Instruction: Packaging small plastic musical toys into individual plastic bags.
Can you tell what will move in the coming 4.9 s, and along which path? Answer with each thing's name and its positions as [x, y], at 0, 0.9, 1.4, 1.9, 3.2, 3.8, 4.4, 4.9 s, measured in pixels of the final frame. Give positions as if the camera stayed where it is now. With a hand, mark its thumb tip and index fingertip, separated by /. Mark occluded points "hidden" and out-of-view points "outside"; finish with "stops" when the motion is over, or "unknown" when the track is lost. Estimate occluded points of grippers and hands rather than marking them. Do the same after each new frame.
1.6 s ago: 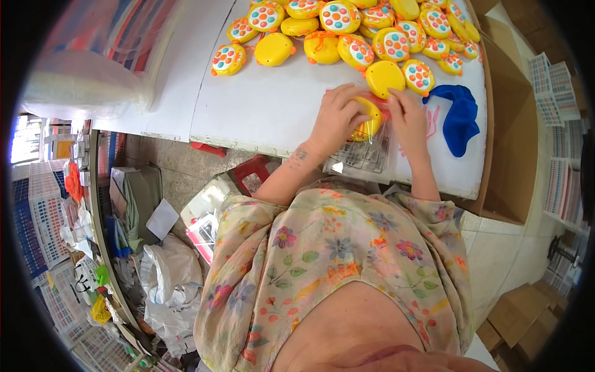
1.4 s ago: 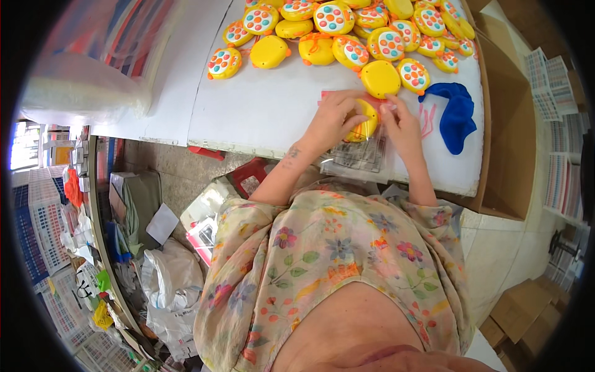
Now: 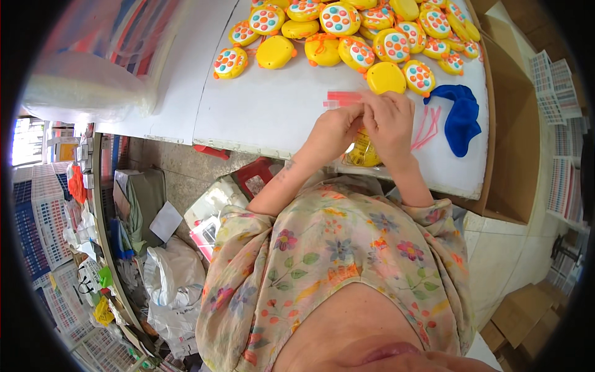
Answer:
yellow plastic musical toy: [386, 80] [386, 80] [386, 80] [386, 80] [374, 97] [410, 97] [417, 89] [399, 87]
left hand: [362, 121]/[366, 112] [352, 113]/[358, 113] [341, 108]/[352, 104] [350, 105]/[362, 118] [379, 95]/[355, 61] [369, 120]/[363, 111] [375, 116]/[368, 108] [380, 127]/[385, 118]
right hand: [368, 109]/[363, 93] [432, 115]/[434, 104] [405, 125]/[401, 115] [408, 123]/[399, 126] [386, 96]/[387, 77] [415, 92]/[419, 74] [422, 87]/[431, 71] [401, 83]/[409, 68]

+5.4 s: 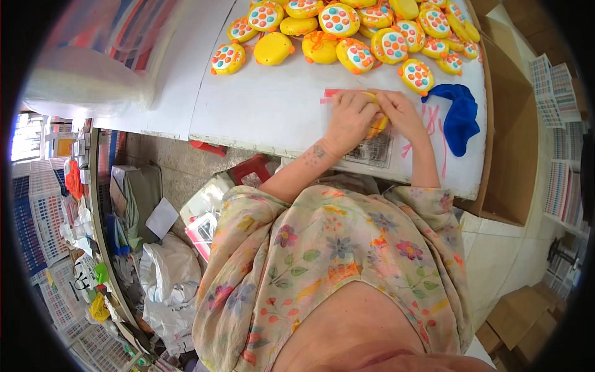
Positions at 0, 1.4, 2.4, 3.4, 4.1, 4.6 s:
yellow plastic musical toy: [374, 116] [366, 141] [367, 143] [367, 136] stops
left hand: [378, 117]/[375, 110] [357, 116]/[353, 110] [357, 104]/[363, 100] [345, 105]/[353, 101] [350, 112]/[355, 112] [350, 111]/[356, 111]
right hand: [375, 100]/[371, 96] [394, 105]/[395, 99] [373, 104]/[374, 90] [449, 128]/[452, 123] [443, 129]/[439, 122] [438, 129]/[446, 110]

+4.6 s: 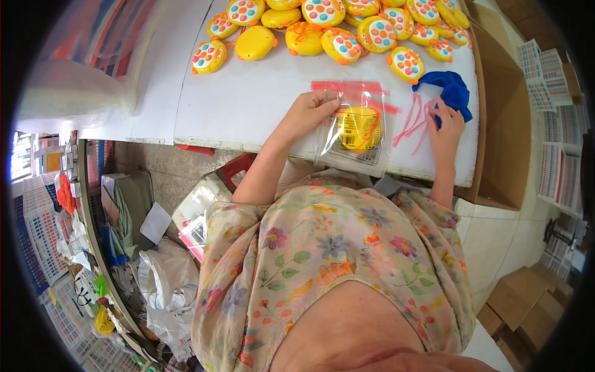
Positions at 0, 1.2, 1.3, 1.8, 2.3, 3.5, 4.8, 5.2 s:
yellow plastic musical toy: [358, 128] [359, 124] [359, 124] [489, 59] hidden hidden hidden hidden
yellow plastic musical toy: [406, 63] [406, 63] [406, 63] [406, 63] [393, 68] [374, 87] [360, 109] [359, 113]
yellow plastic musical toy: [377, 33] [377, 33] [377, 33] [377, 33] [377, 33] [398, 74] [400, 65] [400, 65]
clear plastic bag: [353, 127] [354, 128] [354, 127] [489, 62] hidden hidden hidden hidden
left hand: [338, 102]/[345, 102] [325, 96]/[330, 105] [322, 94]/[325, 106] [362, 135]/[368, 111] [351, 126]/[350, 106] [358, 113]/[358, 101] [356, 113]/[352, 106] [356, 123]/[348, 115]
right hand: [430, 117]/[437, 97] [395, 100]/[389, 100] [398, 92]/[392, 94] [492, 103]/[487, 95] [388, 81]/[397, 58] [396, 86]/[408, 68] [391, 87]/[388, 82] [382, 109]/[381, 88]

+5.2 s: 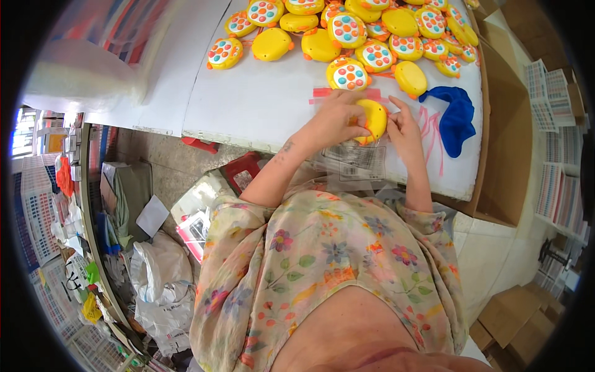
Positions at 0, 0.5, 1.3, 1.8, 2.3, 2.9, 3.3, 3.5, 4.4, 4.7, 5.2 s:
yellow plastic musical toy: [367, 121] [361, 143] [363, 143] [361, 137] [359, 136] [359, 136] [358, 136] [359, 136] [358, 136] [355, 132] [502, 82]
clear plastic bag: [358, 144] [357, 137] [360, 142] [356, 135] [356, 134] [355, 134] [354, 134] [355, 134] [354, 137] [352, 134] [502, 82]
left hand: [364, 130]/[356, 122] [342, 99]/[334, 84] [359, 120]/[368, 106] [339, 102]/[347, 102] [341, 108]/[345, 109] [338, 106]/[343, 108] [339, 107]/[343, 108] [340, 107]/[344, 108] [333, 104]/[344, 101] [322, 102]/[330, 110] [361, 123]/[357, 113]
right hand: [389, 120]/[389, 99] [398, 108]/[408, 91] [387, 102]/[388, 90] [418, 119]/[417, 111] [411, 117]/[408, 114] [413, 115]/[410, 111] [407, 124]/[411, 110] [408, 120]/[421, 101] [393, 116]/[390, 108] [394, 107]/[390, 96] [475, 102]/[483, 96]

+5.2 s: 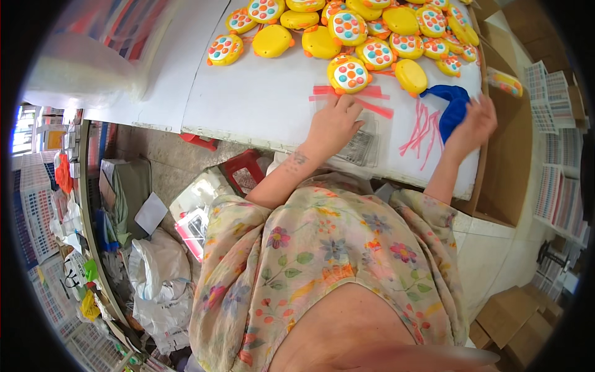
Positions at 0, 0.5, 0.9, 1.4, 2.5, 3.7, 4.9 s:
yellow plastic musical toy: [410, 76] [387, 87] [390, 94] [382, 126] [359, 116] [360, 148] [355, 139]
left hand: [363, 121]/[359, 111] [356, 125]/[348, 115] [356, 125]/[354, 120] [355, 125]/[349, 85] [362, 126]/[357, 119] [353, 119]/[359, 108] [333, 107]/[342, 104]
right hand: [477, 103]/[485, 97] [386, 100]/[392, 76] [400, 101]/[412, 82] [393, 129]/[397, 95] [389, 114]/[389, 103] [360, 109]/[357, 88] [413, 134]/[422, 92]

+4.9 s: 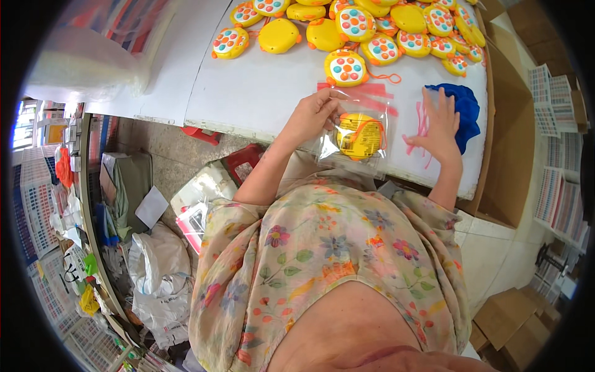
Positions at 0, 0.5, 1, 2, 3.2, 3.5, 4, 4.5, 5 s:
yellow plastic musical toy: [346, 68] [346, 68] [346, 68] [341, 68] [357, 108] [361, 108] [357, 107] [358, 131] [349, 139]
clear plastic bag: hidden hidden hidden [356, 136] [353, 141] [355, 144] [349, 147] [351, 147] [350, 138]
left hand: [336, 103]/[345, 100] [337, 102]/[342, 100] [333, 106]/[341, 115] [352, 115]/[350, 106] [356, 116]/[356, 107] [354, 109]/[351, 102] [359, 117]/[350, 110] [363, 124]/[356, 117] [341, 103]/[342, 98]
right hand: [417, 131]/[426, 89] [386, 112]/[386, 105] [397, 113]/[394, 108] [344, 83]/[342, 60] [369, 96]/[366, 84] [390, 100]/[389, 91] [386, 117]/[388, 104] [386, 110]/[386, 84] [394, 98]/[394, 78]

